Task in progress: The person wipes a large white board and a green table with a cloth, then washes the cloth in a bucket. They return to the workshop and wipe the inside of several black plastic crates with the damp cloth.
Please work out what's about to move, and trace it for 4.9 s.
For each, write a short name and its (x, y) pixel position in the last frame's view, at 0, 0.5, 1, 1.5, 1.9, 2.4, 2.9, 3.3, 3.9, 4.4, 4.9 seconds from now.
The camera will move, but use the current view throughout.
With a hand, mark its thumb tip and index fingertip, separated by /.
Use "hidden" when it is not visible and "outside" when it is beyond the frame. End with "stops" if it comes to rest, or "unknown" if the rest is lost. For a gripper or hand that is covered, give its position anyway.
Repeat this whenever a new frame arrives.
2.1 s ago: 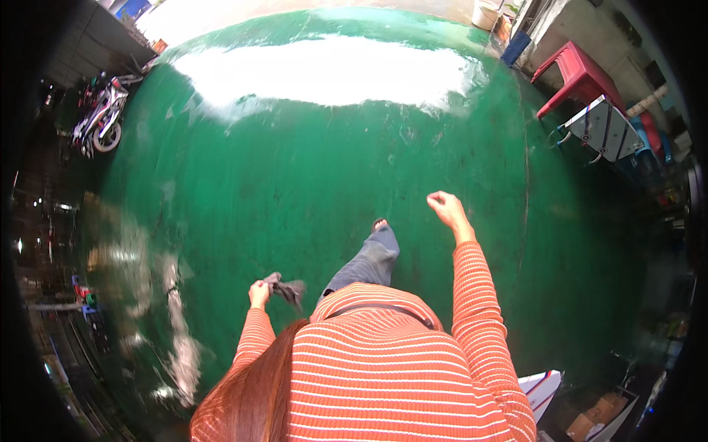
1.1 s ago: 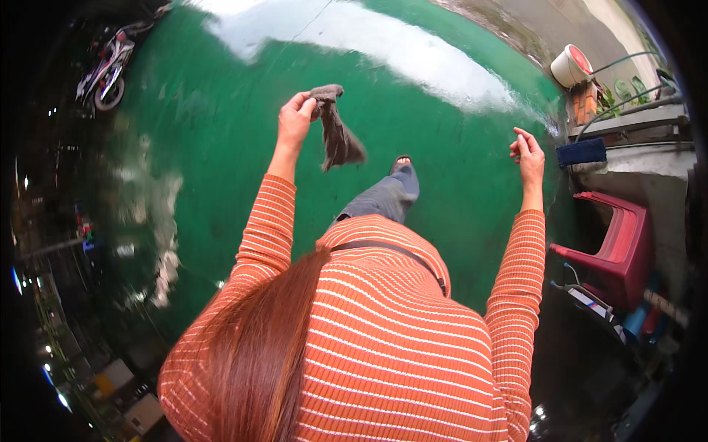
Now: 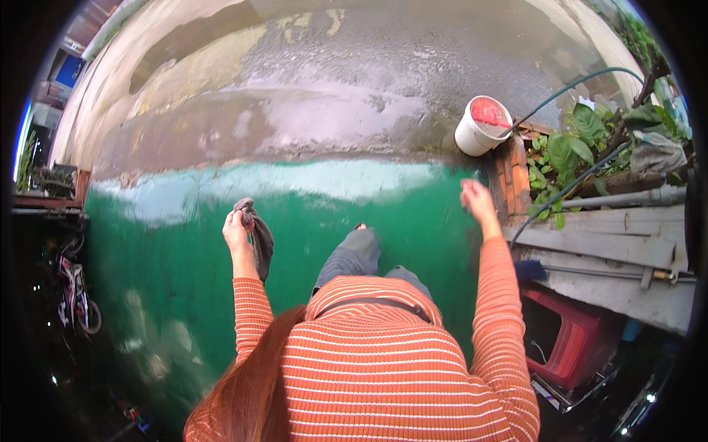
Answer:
grey cloth: (258, 235) outside (472, 25) (462, 52) (466, 55) (472, 41) (473, 34) (461, 68) (444, 96) (458, 58) (459, 73)
red plastic water scoop: (487, 113) (487, 113) (487, 113) (487, 113) (491, 125) (498, 110) (465, 73) (442, 93) stops
left hand: (237, 209)/(239, 206) outside (461, 14)/(463, 16) (468, 44)/(469, 47) (470, 51)/(472, 53) (485, 32)/(486, 34) (483, 21)/(486, 26) (471, 64)/(470, 66) (449, 91)/(447, 93) (458, 73)/(455, 80) (456, 66)/(461, 67)
right hand: (465, 187)/(461, 185) (441, 267)/(438, 270) (489, 107)/(492, 106) (495, 123)/(499, 115) (496, 133)/(499, 140) (503, 125)/(494, 127) (469, 86)/(463, 87) (446, 104)/(444, 109) (434, 97)/(449, 97) (463, 58)/(463, 58) (465, 68)/(473, 71)

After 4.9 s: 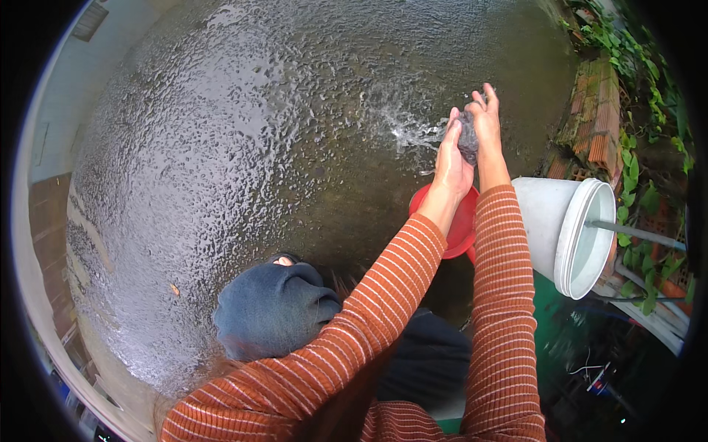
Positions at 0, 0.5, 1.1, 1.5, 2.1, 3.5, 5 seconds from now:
grey cloth: (467, 137) (432, 123) (487, 202) (451, 217) (438, 217) (478, 210) (445, 203)
left hand: (447, 120)/(458, 109) (430, 118)/(453, 120) (473, 178)/(470, 170) (440, 217)/(440, 204) (475, 219)/(471, 216) (457, 151)/(447, 158) (450, 221)/(436, 209)
right hand: (470, 103)/(484, 85) (440, 103)/(430, 99) (514, 198)/(511, 195) (465, 211)/(460, 205) (444, 222)/(452, 206) (507, 188)/(500, 200) (438, 227)/(441, 219)

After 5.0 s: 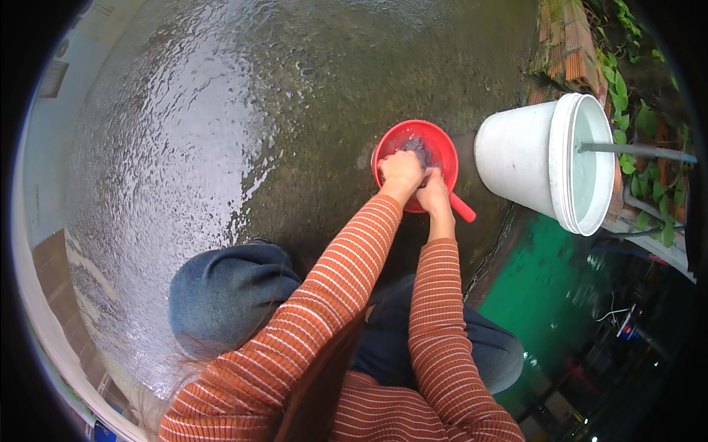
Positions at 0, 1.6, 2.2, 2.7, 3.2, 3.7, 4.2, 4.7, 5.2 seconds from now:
grey cloth: (418, 155) (449, 152) (422, 155) (417, 169) (438, 158) (427, 96) (369, 67) (391, 93) (380, 92)
left hand: (426, 172)/(409, 163) (430, 123)/(421, 125) (397, 153)/(396, 138) (406, 145)/(394, 144) (411, 142)/(400, 140) (344, 34)/(375, 46) (358, 56)/(380, 45) (373, 88)/(397, 99) (351, 86)/(366, 101)
right hand: (417, 182)/(419, 173) (462, 132)/(455, 138) (436, 161)/(435, 157) (427, 164)/(431, 162) (472, 152)/(467, 148) (460, 143)/(460, 116) (347, 69)/(353, 45) (389, 49)/(385, 75) (445, 182)/(458, 185)

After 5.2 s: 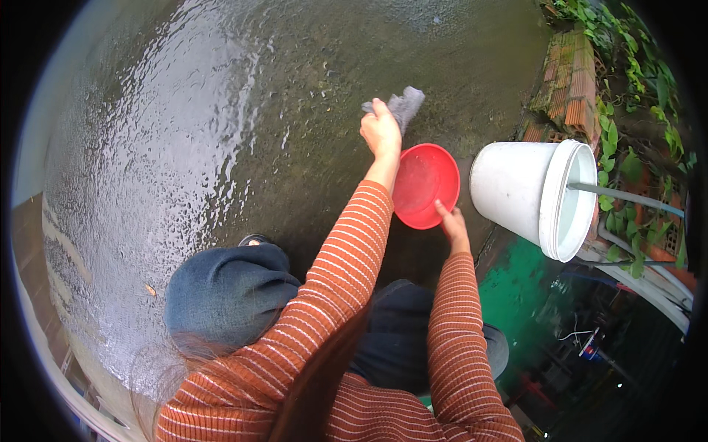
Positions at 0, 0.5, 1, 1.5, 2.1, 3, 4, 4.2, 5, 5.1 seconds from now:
grey cloth: (400, 109) (381, 89) (377, 89) (384, 92) (404, 69) (392, 145) (402, 121) (406, 133) (423, 118) (418, 104)
red plastic water scoop: (424, 186) (423, 100) (628, 188) (565, 196) (618, 167) (390, 144) stops
left hand: (375, 98)/(383, 115) (358, 86)/(375, 88) (356, 81)/(373, 88) (362, 81)/(377, 86) (380, 54)/(396, 61) (376, 136)/(365, 131) (386, 106)/(400, 109) (390, 118)/(400, 127) (387, 106)/(411, 105) (375, 85)/(400, 74)
right hand: (439, 201)/(448, 205) (430, 133)/(452, 103) (597, 211)/(629, 206) (565, 213)/(557, 211) (604, 201)/(594, 194) (408, 151)/(421, 135) (401, 100)/(398, 104) (418, 97)/(409, 107) (432, 108)/(435, 106) (419, 98)/(433, 90)

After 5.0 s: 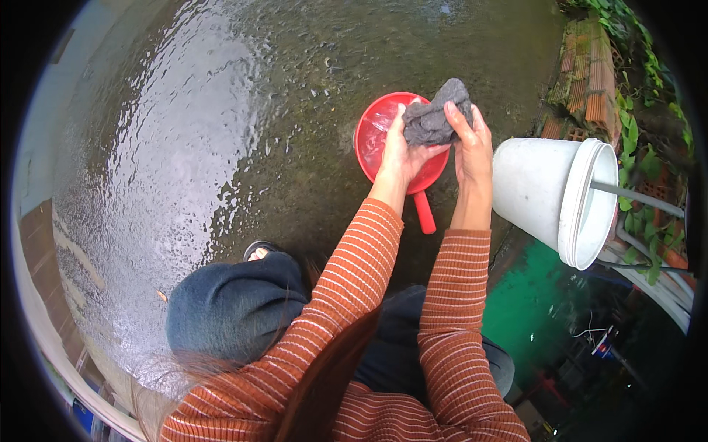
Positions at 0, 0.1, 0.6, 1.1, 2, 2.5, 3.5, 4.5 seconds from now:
grey cloth: (436, 116) (429, 101) (352, 61) (432, 131) (431, 78) (363, 58) (392, 138) (398, 130)
left hand: (396, 103)/(423, 100) (381, 80)/(408, 66) (348, 70)/(369, 68) (396, 93)/(400, 114) (390, 70)/(413, 62) (347, 66)/(369, 55) (405, 135)/(396, 130) (405, 147)/(389, 141)
right hand: (446, 105)/(449, 102) (431, 94)/(447, 85) (333, 39)/(340, 47) (467, 121)/(455, 125) (448, 54)/(443, 45) (328, 50)/(333, 58) (401, 149)/(402, 146) (395, 160)/(394, 139)

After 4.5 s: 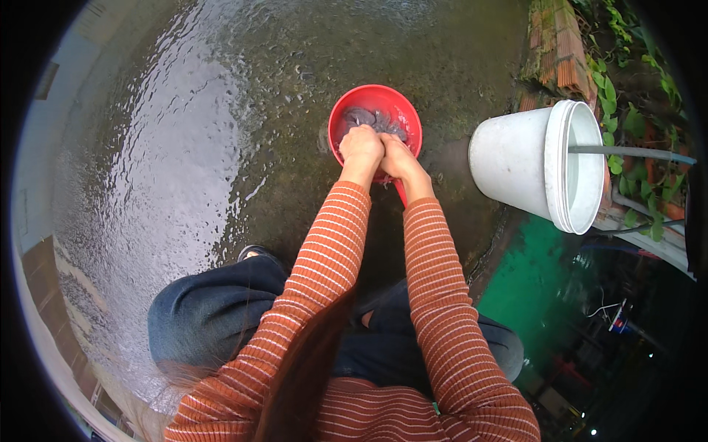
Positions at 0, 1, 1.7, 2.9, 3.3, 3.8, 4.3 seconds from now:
grey cloth: (371, 124) (318, 62) (318, 70) (338, 63) (357, 60) (385, 59) (362, 42)
left hand: (378, 138)/(363, 136) (301, 58)/(313, 39) (293, 66)/(311, 49) (379, 74)/(371, 72) (331, 74)/(342, 78) (402, 46)/(407, 53) (404, 42)/(396, 53)
right hand: (372, 153)/(369, 134) (316, 49)/(329, 17) (294, 65)/(299, 46) (296, 66)/(283, 67) (293, 56)/(302, 57) (391, 2)/(339, 25) (282, 23)/(283, 41)

